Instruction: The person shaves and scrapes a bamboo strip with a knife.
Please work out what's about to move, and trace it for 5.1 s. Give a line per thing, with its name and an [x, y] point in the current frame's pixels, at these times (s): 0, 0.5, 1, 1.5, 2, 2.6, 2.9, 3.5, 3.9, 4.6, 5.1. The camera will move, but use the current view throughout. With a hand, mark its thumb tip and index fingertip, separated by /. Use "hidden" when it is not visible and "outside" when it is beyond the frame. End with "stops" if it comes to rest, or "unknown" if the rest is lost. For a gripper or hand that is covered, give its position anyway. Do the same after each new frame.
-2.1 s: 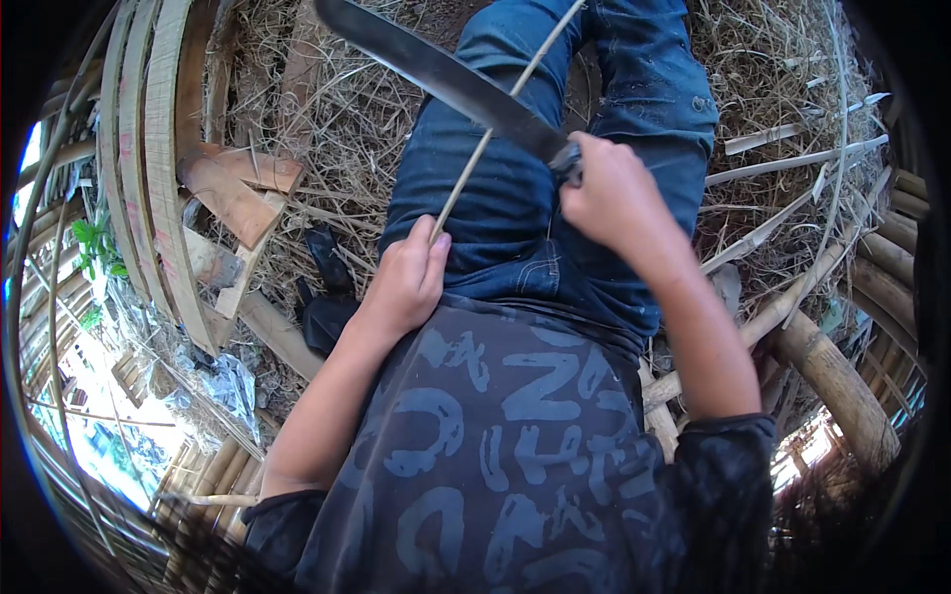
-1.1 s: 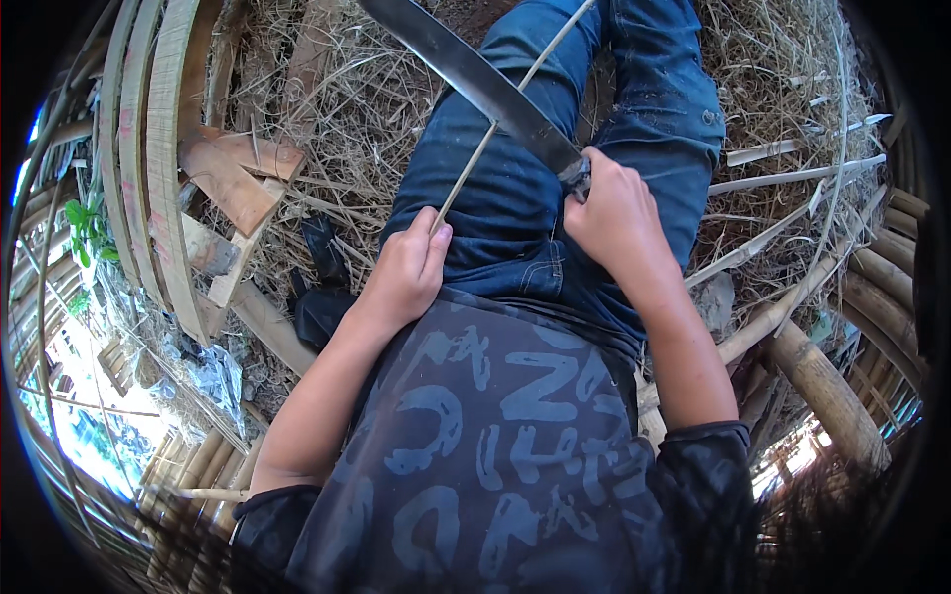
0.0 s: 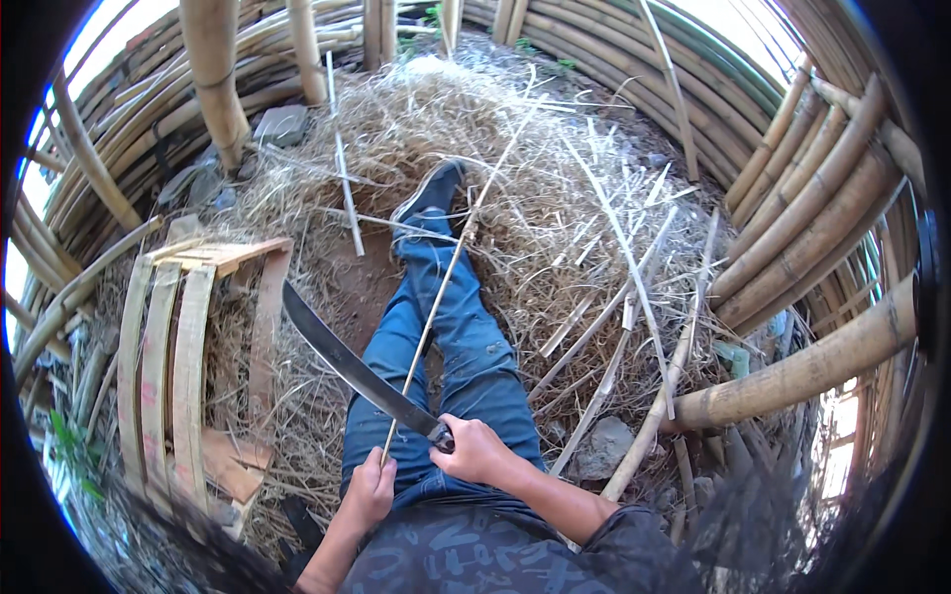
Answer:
large curved knife: [366, 382] [415, 386] [387, 373] [370, 394] [359, 387] [360, 391] [360, 390] [371, 377] [370, 371] [387, 351] [392, 351]
long thin bamboo strip: [444, 282] [467, 285] [457, 312] [449, 317] [450, 326] [447, 327] [444, 333] stops
left hand: [389, 461]/[387, 465] [414, 449]/[399, 448] [427, 455]/[405, 453] [427, 466]/[405, 456] [428, 462]/[415, 451] [423, 470]/[402, 460] [426, 474]/[406, 463] [425, 477]/[406, 467] [402, 452]/[403, 463] [395, 459]/[396, 467] [396, 467]/[399, 475]
right hand: [436, 450]/[443, 434] [432, 438]/[437, 439] [450, 436]/[464, 413] [439, 442]/[460, 428] [435, 448]/[456, 443] [431, 442]/[459, 436] [432, 445]/[460, 438] [436, 434]/[464, 429] [429, 432]/[458, 431] [446, 407]/[473, 408] [444, 406]/[472, 408]

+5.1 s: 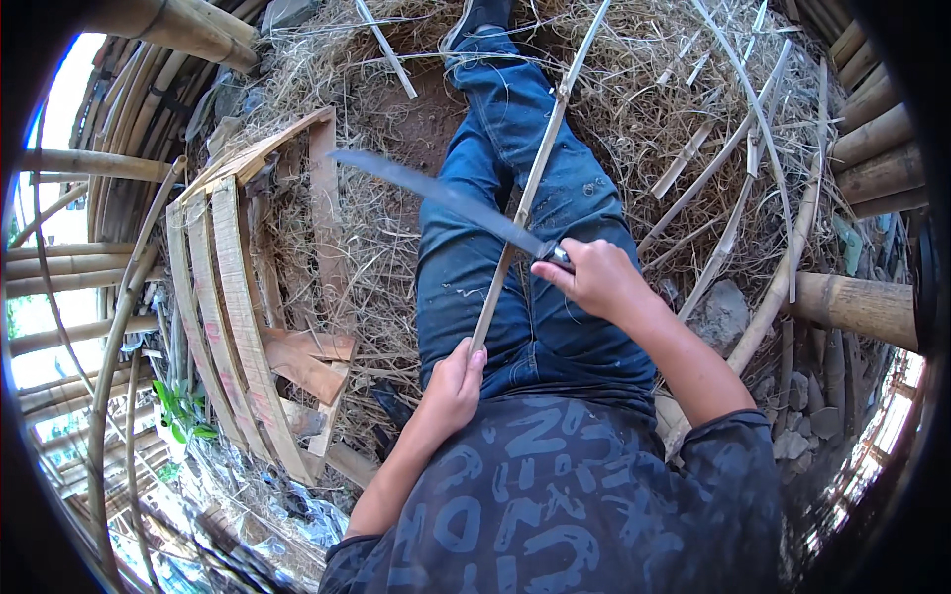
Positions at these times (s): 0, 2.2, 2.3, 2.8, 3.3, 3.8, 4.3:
large curved knife: [461, 203] [499, 145] [463, 187] [508, 151] [474, 176] [507, 146] [480, 216]
long thin bamboo strip: [536, 172] [536, 193] stops
left hand: [479, 351]/[483, 359] [466, 385]/[467, 393] [462, 387]/[464, 396] [453, 391]/[457, 404] [457, 391]/[460, 403] [445, 401]/[449, 409] [450, 406]/[453, 415]
right hand: [535, 269]/[571, 266] [563, 219]/[598, 218] [550, 241]/[591, 234] [571, 213]/[606, 213] [562, 229]/[601, 225] [576, 206]/[613, 205] [566, 248]/[604, 231]

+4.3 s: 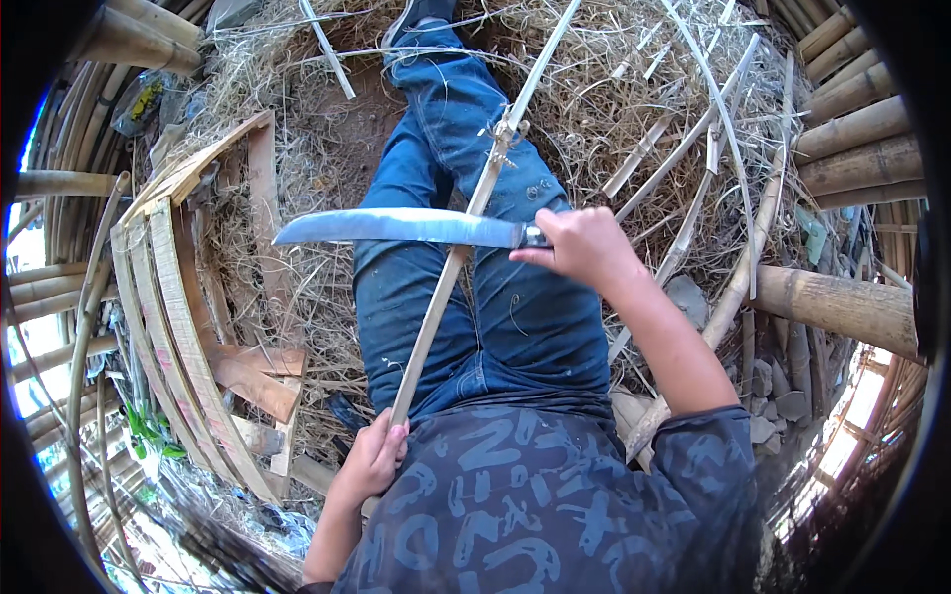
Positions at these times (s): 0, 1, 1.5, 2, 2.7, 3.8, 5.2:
large curved knife: [422, 226] [432, 197] [472, 150] [448, 165] [384, 326] [422, 234] [384, 269]
long thin bamboo strip: [478, 202] [479, 223] [488, 209] [475, 219] [481, 236] [480, 241] [448, 263]
left hand: [401, 424]/[406, 433] [405, 430]/[410, 437] [408, 430]/[413, 437] [408, 424]/[414, 432] [424, 400]/[429, 423] [413, 421]/[414, 438] [408, 402]/[419, 429]
right hand: [513, 258]/[555, 237] [526, 242]/[567, 235] [546, 219]/[581, 221] [537, 222]/[579, 217] [477, 364]/[517, 343] [509, 299]/[549, 300] [469, 329]/[515, 326]

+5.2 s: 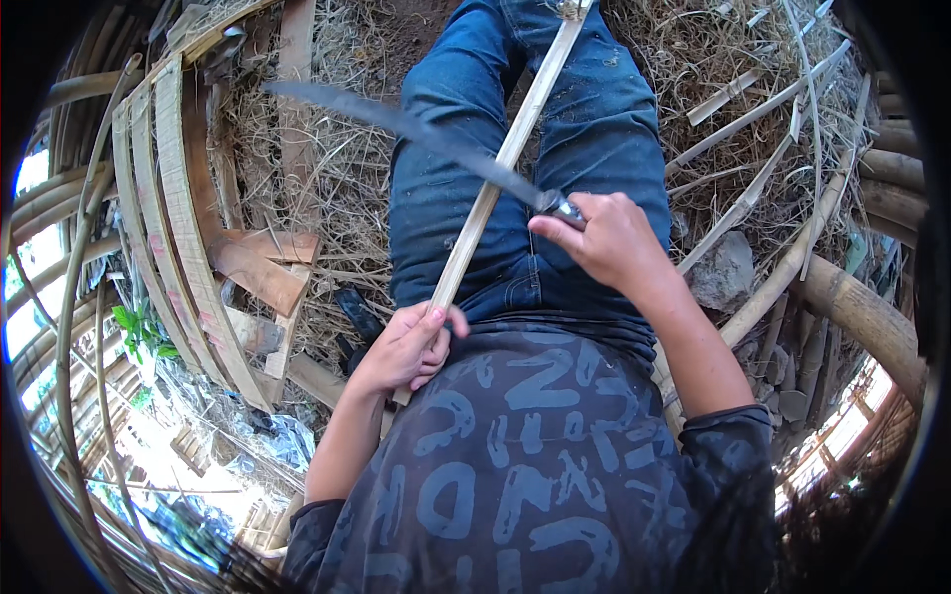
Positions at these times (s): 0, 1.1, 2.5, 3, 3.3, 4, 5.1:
large curved knife: [434, 138] [405, 222] [455, 173] [459, 163] [463, 158] [441, 185] [484, 124]
long thin bamboo strip: [514, 143] [531, 159] [536, 167] [540, 166] [531, 162] [517, 174] [534, 179]
left hand: [440, 303]/[448, 338] [476, 305]/[473, 295] [475, 305]/[467, 312] [470, 313]/[462, 320] [453, 326]/[451, 325] [445, 337]/[440, 341] [445, 364]/[438, 361]
right hand: [531, 223]/[579, 231] [506, 286]/[558, 272] [549, 234]/[603, 229] [563, 231]/[614, 225] [564, 229]/[614, 225] [551, 253]/[606, 235] [584, 214]/[636, 216]

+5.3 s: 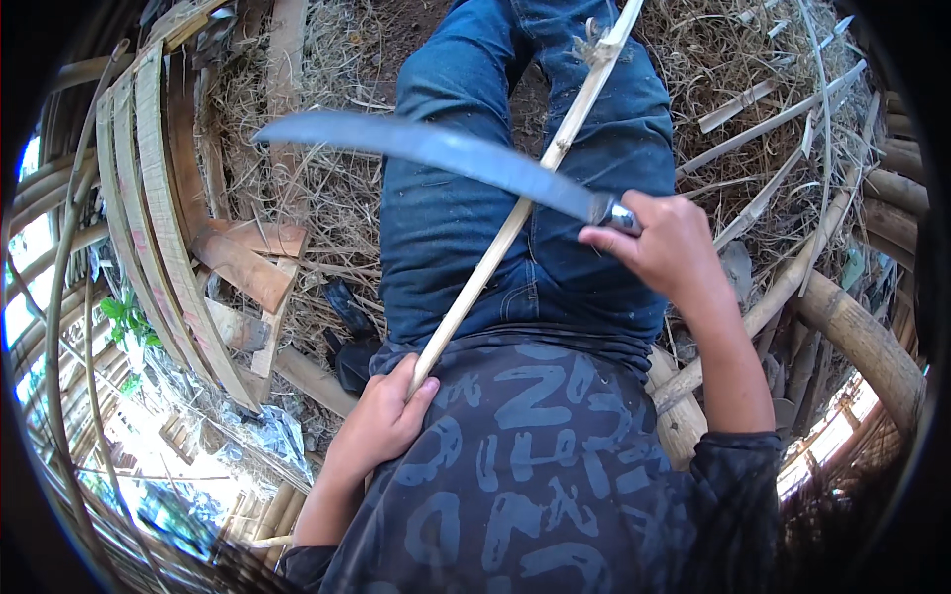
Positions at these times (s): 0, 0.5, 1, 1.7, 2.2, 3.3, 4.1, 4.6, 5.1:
large curved knife: [464, 154] [486, 134] [510, 119] [527, 91] [521, 124] [413, 226] [358, 355] [360, 297] [380, 258]
long thin bamboo strip: [547, 166] [559, 161] [552, 171] [563, 163] [556, 173] [518, 174] [485, 193] [505, 179] [518, 184]
left hand: [435, 380]/[424, 376] [439, 379]/[427, 378] [438, 385]/[426, 385] [421, 400]/[413, 395] [420, 401]/[408, 397] [426, 374]/[426, 389] [392, 406]/[398, 422] [438, 350]/[433, 341] [448, 349]/[439, 349]
right hand: [581, 233]/[636, 231] [589, 237]/[640, 233] [611, 206]/[660, 210] [622, 195]/[671, 200] [628, 192]/[680, 195] [532, 307]/[569, 289] [475, 387]/[515, 344] [474, 353]/[520, 319] [506, 325]/[558, 300]

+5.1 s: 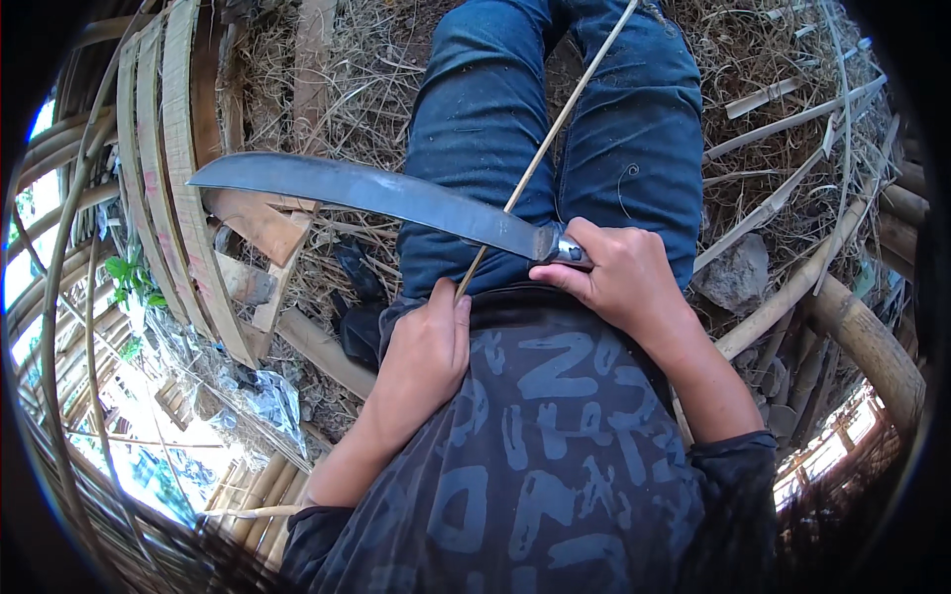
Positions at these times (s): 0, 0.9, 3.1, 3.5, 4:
large curved knife: [403, 198] [424, 186] [558, 58] [552, 60] [494, 91]
long thin bamboo strip: [550, 137] [551, 145] [559, 123] [569, 120] [555, 117]
left hand: [465, 301]/[455, 302] [467, 301]/[455, 305] [463, 297]/[456, 299] [466, 305]/[458, 308] [452, 317]/[441, 318]
right hand: [531, 276]/[584, 257] [542, 271]/[600, 254] [615, 163]/[658, 178] [614, 160]/[660, 174] [609, 171]/[661, 168]

